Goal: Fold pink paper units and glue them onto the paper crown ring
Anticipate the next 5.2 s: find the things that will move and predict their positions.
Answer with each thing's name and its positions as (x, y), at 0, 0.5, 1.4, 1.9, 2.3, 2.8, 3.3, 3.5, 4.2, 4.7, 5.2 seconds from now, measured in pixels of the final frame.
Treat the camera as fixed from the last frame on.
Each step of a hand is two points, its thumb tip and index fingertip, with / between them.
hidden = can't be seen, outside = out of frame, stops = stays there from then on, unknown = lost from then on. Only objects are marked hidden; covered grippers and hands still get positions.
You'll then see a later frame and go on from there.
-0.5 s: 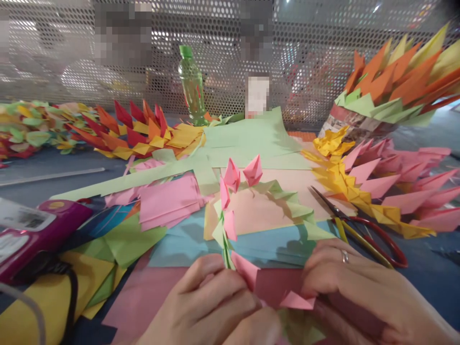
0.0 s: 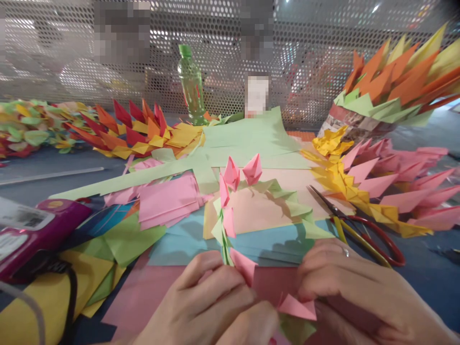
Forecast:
green paper crown ring with pink petals: (267, 251) (268, 256) (267, 244) (274, 241) (285, 256) (299, 258) (282, 249) (279, 242) (279, 246) (285, 250) (282, 251)
folded pink paper petal: (297, 307) (296, 317) (299, 340) (287, 302) (288, 278) (282, 287) (277, 292) (277, 292) (280, 301) (287, 311) (280, 308)
right hand: (306, 302)/(303, 313) (305, 316)/(307, 327) (301, 326)/(307, 333) (302, 305)/(300, 305) (298, 300)/(295, 271) (297, 307)/(291, 277) (295, 310)/(285, 275) (291, 309)/(281, 269) (323, 319)/(318, 312) (332, 333)/(322, 343) (316, 322)/(314, 324)

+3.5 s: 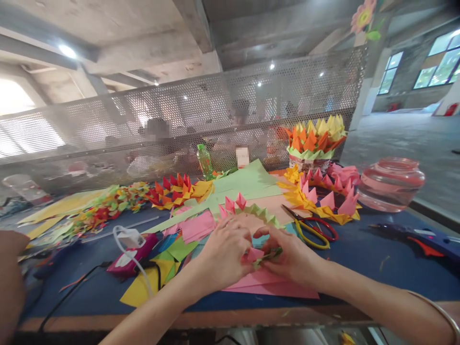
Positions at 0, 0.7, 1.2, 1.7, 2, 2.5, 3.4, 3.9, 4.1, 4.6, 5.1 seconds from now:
green paper crown ring with pink petals: (253, 230) (252, 231) (253, 231) (253, 232) (253, 232) (253, 233) (255, 237) stops
folded pink paper petal: (255, 255) (256, 257) (257, 257) (254, 258) (256, 257) (255, 258) (257, 263) stops
left hand: (259, 267)/(249, 262) (254, 258)/(247, 267) (252, 258)/(246, 267) (251, 255)/(247, 266) (255, 258)/(246, 269) (253, 258)/(245, 270) (254, 265)/(246, 275) (253, 267)/(249, 275) (254, 264)/(253, 270) (256, 265)/(247, 276) (258, 268)/(250, 276)
right hand: (265, 265)/(255, 242) (277, 262)/(269, 253) (274, 259)/(267, 260) (272, 261)/(265, 255) (268, 256)/(264, 257) (270, 256)/(267, 259) (267, 263)/(267, 274) (265, 266)/(264, 270) (263, 262)/(262, 267) (266, 279)/(261, 278) (268, 270)/(258, 255)

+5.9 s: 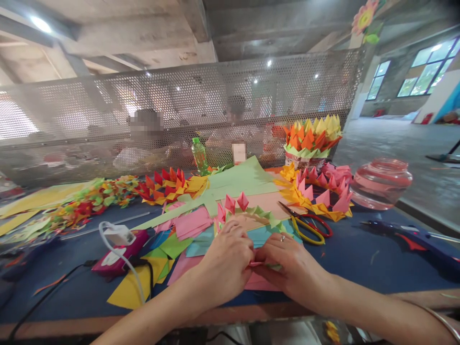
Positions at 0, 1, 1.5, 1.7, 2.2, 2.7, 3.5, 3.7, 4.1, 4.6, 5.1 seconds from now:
green paper crown ring with pink petals: (252, 235) (252, 236) (253, 236) (253, 236) (253, 236) (254, 237) (254, 239) (254, 239) (252, 240) (248, 229) (241, 215)
folded pink paper petal: (256, 264) (255, 255) (257, 260) (257, 262) (258, 262) (259, 264) (257, 261) (258, 262) (260, 264) (252, 236) (247, 218)
left hand: (251, 264)/(247, 272) (251, 260)/(245, 268) (253, 262)/(245, 272) (254, 264)/(246, 273) (258, 265)/(252, 273) (256, 266)/(251, 275) (256, 264)/(251, 273) (260, 261)/(261, 246) (224, 259)/(218, 252) (231, 262)/(222, 259) (227, 234)/(227, 230)
right hand: (257, 265)/(258, 268) (261, 257)/(259, 266) (259, 266)/(256, 265) (259, 265)/(255, 267) (259, 264)/(261, 273) (260, 269)/(259, 278) (267, 276)/(259, 278) (271, 277)/(261, 261) (258, 280)/(255, 270) (246, 253)/(247, 246) (240, 230)/(239, 220)

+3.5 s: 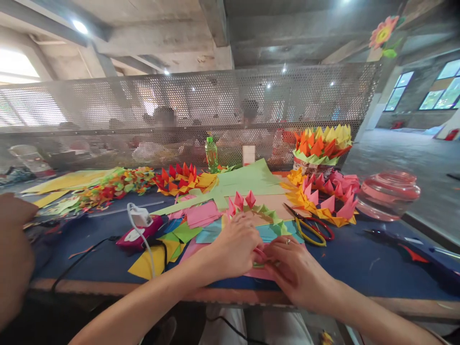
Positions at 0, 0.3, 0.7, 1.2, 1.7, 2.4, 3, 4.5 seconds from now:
green paper crown ring with pink petals: (259, 232) (259, 232) (257, 232) (254, 223) (249, 210) (245, 211) (253, 215) (249, 204)
folded pink paper petal: (259, 253) (260, 255) (261, 258) (255, 232) (252, 215) (225, 200) (228, 211) (224, 203)
left hand: (259, 254)/(254, 261) (264, 249)/(266, 237) (232, 245)/(227, 239) (235, 252)/(227, 248) (234, 226)/(233, 223) (223, 217)/(222, 213) (236, 221)/(236, 213) (205, 217)/(204, 210)
right hand: (268, 265)/(261, 266) (272, 267)/(264, 252) (260, 269)/(258, 260) (250, 244)/(251, 239) (246, 224)/(245, 215) (249, 217)/(248, 207) (267, 225)/(263, 216) (272, 219)/(264, 216)

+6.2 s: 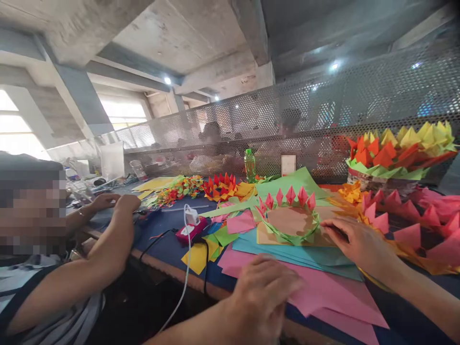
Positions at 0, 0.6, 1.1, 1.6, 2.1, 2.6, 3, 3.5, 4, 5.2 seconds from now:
small pink paper sheet: (305, 298) (303, 246) (290, 250) (290, 249) (293, 253) (294, 254) (293, 250) (291, 244) (292, 247) (287, 252)
left hand: (289, 284)/(309, 282) (299, 250)/(310, 243) (295, 267)/(296, 272) (292, 262)/(297, 272) (293, 261)/(298, 271) (302, 269)/(298, 273) (295, 258)/(295, 264) (290, 258)/(289, 268) (286, 263)/(290, 270) (287, 266)/(290, 270)
right hand: (326, 228)/(320, 226) (316, 230)/(314, 238) (311, 241)/(307, 247) (306, 249)/(297, 239) (306, 250)/(295, 242) (306, 249)/(293, 238) (304, 248)/(300, 253) (306, 254)/(309, 259) (301, 271)/(309, 270) (314, 197)/(312, 189)

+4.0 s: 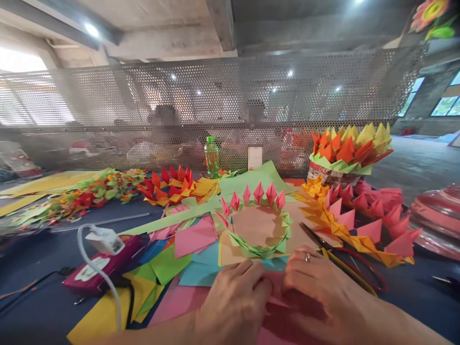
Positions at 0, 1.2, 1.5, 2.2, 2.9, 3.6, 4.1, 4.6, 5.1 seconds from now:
small pink paper sheet: (277, 292) (278, 291) (278, 291) (278, 290) (278, 292) (280, 293) (286, 324) (288, 320) (284, 314)
left hand: (261, 294)/(266, 304) (261, 297)/(265, 302) (266, 293)/(264, 297) (270, 293)/(263, 294) (262, 297)/(266, 303) (264, 304)/(268, 306) (274, 322)/outside (279, 312)/(264, 330) (266, 303)/(254, 317)
right hand: (283, 309)/(293, 306) (283, 194)/(282, 186) (282, 196)/(280, 190) (279, 194)/(277, 187) (292, 203)/(289, 192) (292, 305)/(298, 314) (298, 320)/(311, 339) unknown

